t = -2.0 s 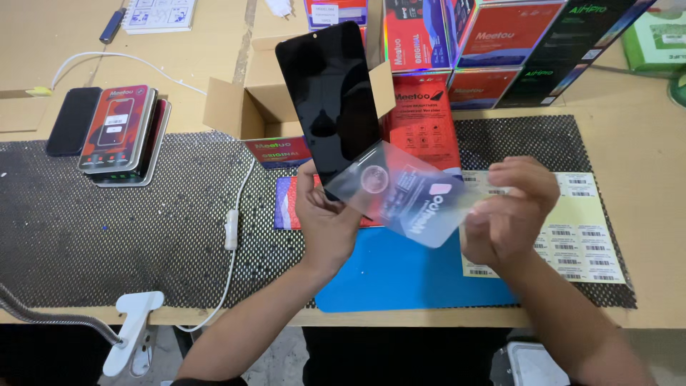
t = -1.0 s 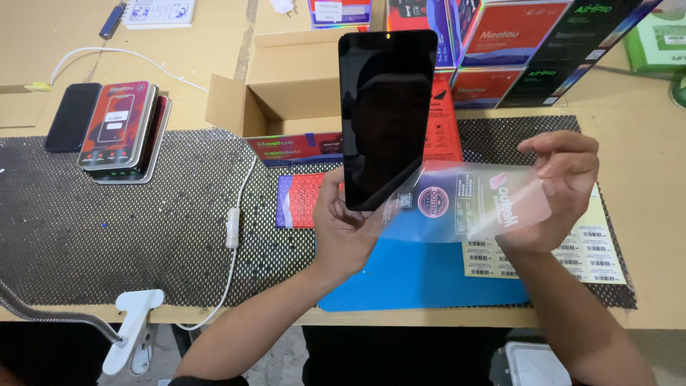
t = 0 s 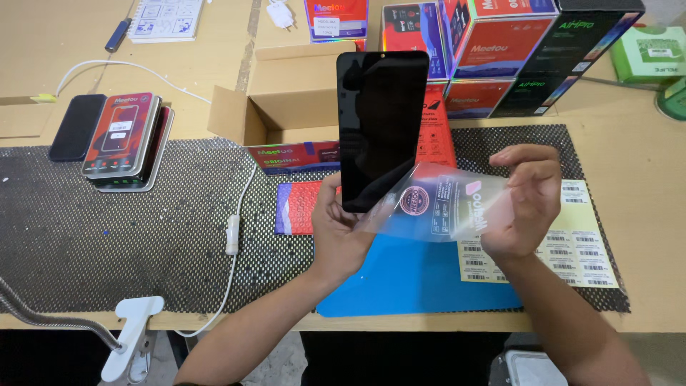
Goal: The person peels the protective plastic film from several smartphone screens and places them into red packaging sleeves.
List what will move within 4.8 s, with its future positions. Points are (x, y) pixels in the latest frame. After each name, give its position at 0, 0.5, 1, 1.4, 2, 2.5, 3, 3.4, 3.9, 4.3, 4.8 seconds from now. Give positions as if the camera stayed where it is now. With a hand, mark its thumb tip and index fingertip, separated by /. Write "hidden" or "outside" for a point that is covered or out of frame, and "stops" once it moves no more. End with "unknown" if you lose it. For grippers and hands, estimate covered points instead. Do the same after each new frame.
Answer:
smartphone screen panel: (379, 131) (360, 118) (379, 119) (428, 216) (421, 202) (413, 196) (405, 158) (406, 132) (403, 112) (415, 143) (417, 139)
clear printed protective film: (439, 205) (427, 205) (423, 177) (444, 203) (426, 197) (414, 194) (416, 164) (408, 160) (421, 183) (433, 167) (429, 161)
left hand: (392, 206)/(364, 175) (380, 196)/(350, 171) (371, 189)/(362, 162) (396, 220)/(405, 224) (357, 180)/(382, 193) (350, 171)/(356, 190) (349, 170)/(364, 164) (357, 187)/(364, 167) (355, 191)/(350, 152) (370, 189)/(371, 173) (371, 189)/(369, 159)
right hand: (519, 183)/(509, 184) (509, 201)/(502, 195) (515, 164)/(511, 169) (514, 153)/(507, 158) (506, 164)/(503, 174) (479, 182)/(480, 192) (495, 165)/(495, 170) (503, 155)/(499, 158) (516, 163)/(512, 159) (525, 150)/(520, 164) (522, 146)/(515, 157)

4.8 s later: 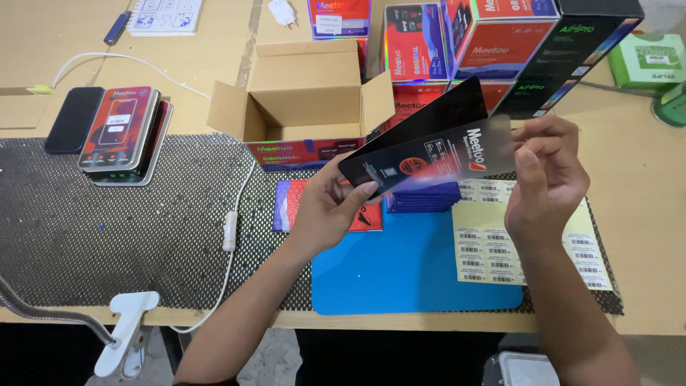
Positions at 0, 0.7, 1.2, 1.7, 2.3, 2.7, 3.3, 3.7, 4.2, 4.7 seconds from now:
smartphone screen panel: (418, 137) (414, 138) (411, 136) (422, 146) (423, 159) (459, 200) (451, 214) (402, 160) (437, 142) (434, 139)
clear printed protective film: (429, 160) (415, 139) (412, 137) (423, 147) (424, 160) (459, 200) hidden hidden hidden hidden
left hand: (371, 187)/(370, 157) (369, 182)/(372, 158) (367, 187)/(368, 163) (371, 190)/(372, 167) (368, 194)/(371, 168) (386, 205)/(402, 216) (415, 243)/(416, 260) (410, 232)/(408, 220) (414, 240)/(424, 236) (391, 234)/(424, 235)
right hand: (522, 147)/(514, 157) (406, 222)/(397, 186) (413, 199)/(407, 155) (477, 161)/(514, 98) (488, 157)/(500, 152) (495, 209)/(519, 190) (463, 168)/(464, 167) (431, 209)/(417, 191) (451, 201)/(438, 185) (448, 194)/(438, 182)

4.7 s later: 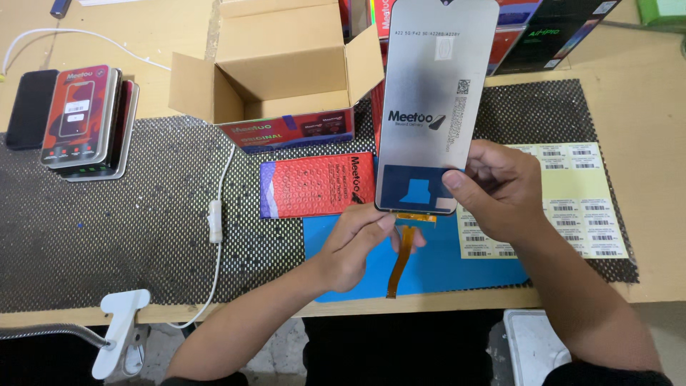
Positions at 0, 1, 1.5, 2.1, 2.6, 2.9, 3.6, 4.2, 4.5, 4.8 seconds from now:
smartphone screen panel: (432, 105) (452, 100) (509, 56) (447, 84) (432, 99) (415, 117) (411, 121) (410, 123) (410, 126) (389, 184)
left hand: (386, 219)/(424, 217) (413, 214)/(421, 212) (427, 238)/(428, 205) (424, 267)/(420, 256) (420, 256)/(418, 247) (423, 253)/(423, 245) (422, 265)/(421, 253) (427, 270)/(421, 255) (413, 226)/(425, 226) (394, 232)/(405, 240)
right hand: (450, 169)/(438, 155) (458, 169)/(453, 154) (506, 112)/(505, 91) (463, 141)/(456, 130) (444, 164)/(437, 149) (435, 177)/(426, 161) (431, 182)/(420, 166) (432, 184)/(420, 167) (435, 181)/(425, 171) (423, 194)/(405, 205)

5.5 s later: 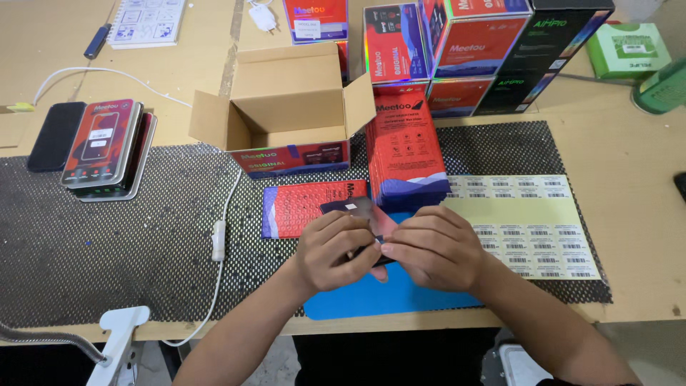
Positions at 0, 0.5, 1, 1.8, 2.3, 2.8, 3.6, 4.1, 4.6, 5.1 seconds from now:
smartphone screen panel: (362, 223) (406, 222) (397, 201) (393, 195) (393, 209) (409, 247) (412, 233) (411, 208) (398, 187) (397, 171)
left hand: (383, 241)/(381, 254) (344, 192)/(346, 194) (321, 189)/(323, 199) (328, 197)/(330, 196) (380, 231)/(377, 235) (376, 208)/(379, 190) (348, 195)/(374, 194) (335, 211)/(344, 228) (351, 215)/(369, 222) (407, 237)/(415, 232)
right hand: (387, 240)/(382, 250) (452, 242)/(474, 231) (445, 222)/(465, 196) (437, 185)/(432, 189) (407, 201)/(401, 206) (415, 246)/(407, 240) (409, 235)/(415, 230) (428, 192)/(431, 193) (444, 177)/(456, 126) (428, 184)/(419, 157)

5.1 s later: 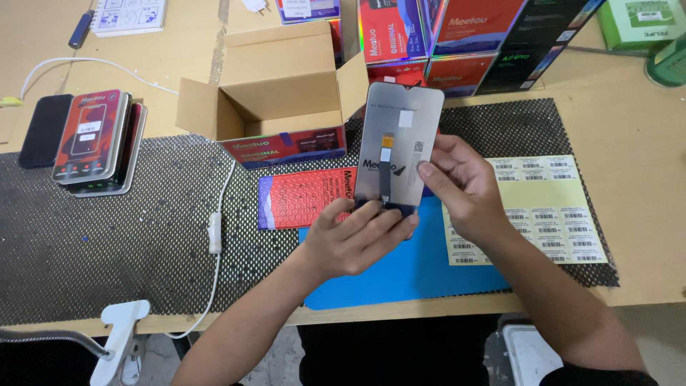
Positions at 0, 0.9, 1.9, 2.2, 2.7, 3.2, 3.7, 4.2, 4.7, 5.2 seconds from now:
smartphone screen panel: (394, 155) (371, 180) (370, 183) (369, 181) (371, 183) (372, 185) (373, 187) (375, 187) (377, 183) (385, 187)
white barcode sticker: hidden hidden hidden hidden hidden hidden hidden (464, 172) (487, 135) (398, 199)
left hand: (406, 225)/(413, 219) (356, 198)/(360, 178) (383, 212)/(362, 184) (385, 211)/(363, 184) (383, 211)/(364, 184) (385, 214)/(368, 190) (386, 212)/(368, 190) (385, 213)/(369, 192) (388, 216)/(371, 189) (392, 220)/(378, 186)
right hand: (427, 169)/(417, 140) (464, 161)/(453, 136) (456, 181)/(461, 176) (456, 181)/(459, 177) (456, 181)/(457, 176) (455, 180)/(453, 172) (455, 182)/(448, 172) (463, 182)/(454, 171) (489, 141)/(479, 129) (399, 203)/(396, 163)

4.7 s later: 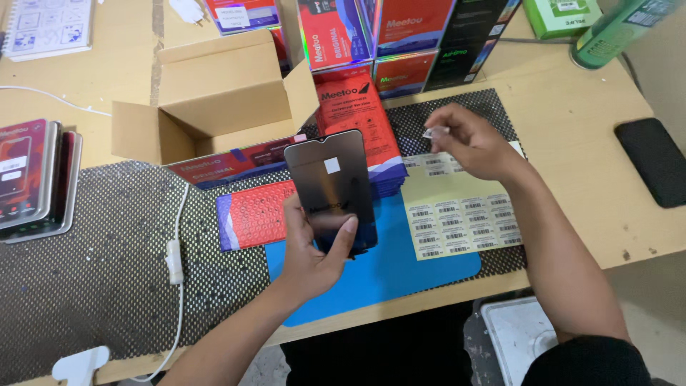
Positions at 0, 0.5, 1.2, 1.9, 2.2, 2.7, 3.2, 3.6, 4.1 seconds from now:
smartphone screen panel: (332, 193) (341, 196) (338, 202) (348, 222) (381, 213) (394, 156) (410, 136) (399, 149) (348, 195)
red bubble packaging sleeve: (257, 217) (257, 217) (257, 217) (257, 217) (257, 217) (268, 217) (288, 211) (282, 211) (286, 216)
white barcode sticker: (435, 132) (353, 207) (334, 197) (342, 215) (377, 201) (399, 140) (422, 122) (406, 145) hidden
left hand: (348, 225)/(327, 200) (352, 228)/(333, 195) (349, 228)/(330, 205) (323, 212)/(337, 178) (301, 208)/(318, 204) (320, 250)/(294, 182) (362, 233)/(300, 164) (353, 221)/(286, 163) (351, 215)/(303, 171)
right hand: (438, 138)/(427, 127) (355, 211)/(346, 172) (347, 194)/(354, 151) (353, 212)/(343, 176) (389, 183)/(401, 120) (417, 129)/(436, 94) (444, 125)/(487, 98) (426, 148)/(474, 122) (358, 219)/(353, 186)

